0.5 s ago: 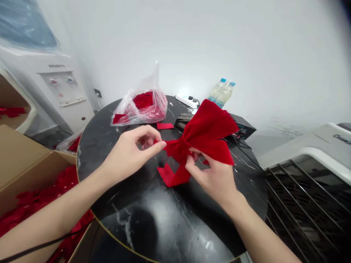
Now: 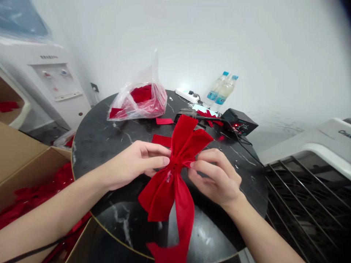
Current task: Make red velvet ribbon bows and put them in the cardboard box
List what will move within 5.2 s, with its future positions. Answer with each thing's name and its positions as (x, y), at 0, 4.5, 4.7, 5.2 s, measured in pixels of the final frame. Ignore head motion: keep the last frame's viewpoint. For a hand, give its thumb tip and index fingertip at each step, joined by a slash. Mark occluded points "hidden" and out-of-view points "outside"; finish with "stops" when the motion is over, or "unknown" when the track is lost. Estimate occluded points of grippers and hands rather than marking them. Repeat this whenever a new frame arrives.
red velvet bow with silver tie: hidden outside (44, 161) (172, 178)
left hand: (174, 162)/(176, 158) outside (1, 167)/(43, 145) (156, 163)/(163, 158)
right hand: (192, 165)/(188, 165) (167, 198)/(169, 191) (154, 181)/(161, 130) (185, 161)/(182, 164)

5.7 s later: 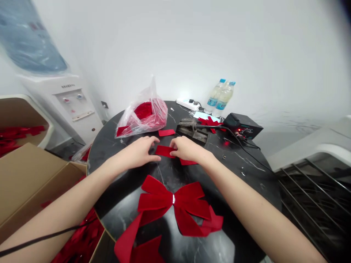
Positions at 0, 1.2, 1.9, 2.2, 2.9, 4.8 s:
short red velvet strip: (165, 151) (181, 149) (180, 151) (182, 157) (182, 158) (207, 213)
left hand: (164, 160)/(163, 145) (175, 152)/(178, 144) (176, 154)/(178, 146) (176, 156)/(181, 145) (176, 157)/(181, 150) (183, 205)/(184, 194)
right hand: (170, 153)/(171, 151) (188, 150)/(190, 145) (185, 150)/(183, 149) (180, 162)/(178, 152) (182, 166)/(180, 158) (214, 226)/(221, 240)

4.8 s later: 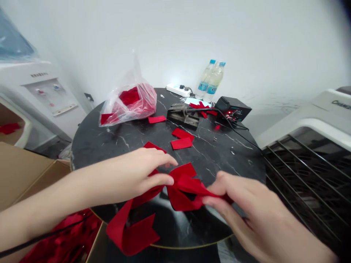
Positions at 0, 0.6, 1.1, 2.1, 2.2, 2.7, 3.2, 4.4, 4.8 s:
red velvet bow with silver tie: (166, 183) (167, 169) (169, 170) (171, 178) (171, 178) (175, 180) (177, 183) (181, 182) (182, 189)
short red velvet strip: (196, 187) (194, 192) (239, 190) (174, 180) (174, 180) (177, 183) (178, 186) (181, 182) (183, 189)
left hand: (173, 182)/(174, 173) (176, 174)/(173, 172) (174, 164)/(177, 172) (175, 173)/(165, 178) (173, 171)/(164, 177) (175, 175)/(172, 172) (178, 177)/(175, 177) (181, 177)/(181, 174) (181, 178)/(178, 174)
right hand: (203, 196)/(210, 208) (203, 202)/(204, 214) (236, 199)/(234, 201) (177, 188)/(171, 194) (177, 188)/(172, 192) (180, 191)/(178, 200) (180, 195)/(177, 201) (182, 194)/(179, 194) (183, 197)/(184, 201)

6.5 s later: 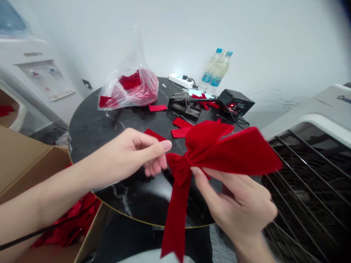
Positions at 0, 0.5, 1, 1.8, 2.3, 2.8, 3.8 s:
red velvet bow with silver tie: (188, 161) (176, 176) (168, 161) (167, 178) (165, 176) (164, 179) (163, 158)
short red velvet strip: (188, 160) (176, 176) (176, 163) (171, 172) (166, 173) (162, 177) (165, 157)
left hand: (181, 154)/(169, 169) (176, 181)/(179, 170) (172, 155)/(164, 138) (179, 173)/(164, 155) (171, 177)/(171, 153) (174, 186)/(172, 153) (165, 165)/(168, 160)
right hand: (196, 170)/(195, 171) (197, 197)/(175, 180) (211, 253)/(205, 209) (186, 183)/(175, 176) (173, 173)/(172, 177) (171, 172)/(168, 177) (176, 162)/(174, 165)

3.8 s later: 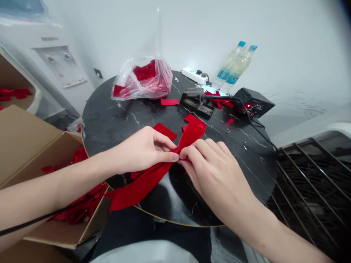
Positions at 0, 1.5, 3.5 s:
red velvet bow with silver tie: (175, 153) (173, 143) (165, 133)
short red velvet strip: (177, 153) (174, 149) (169, 136)
left hand: (178, 161)/(180, 156) (179, 142)/(173, 138) (170, 130)/(163, 98)
right hand: (189, 159)/(186, 162) (174, 155)/(172, 155) unknown

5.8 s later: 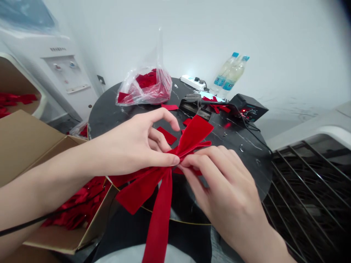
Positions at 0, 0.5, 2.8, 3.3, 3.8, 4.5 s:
red velvet bow with silver tie: (175, 157) (171, 155) (164, 131) (175, 144) (164, 99) (167, 147)
short red velvet strip: (178, 159) (171, 155) (165, 134) (177, 145) (165, 103) (167, 148)
left hand: (182, 162)/(178, 134) (168, 160)/(166, 136) (169, 135)/(159, 121) (182, 146)/(176, 128) (168, 97)/(166, 83) (171, 143)/(166, 137)
right hand: (185, 167)/(187, 171) (187, 188)/(192, 199) unknown

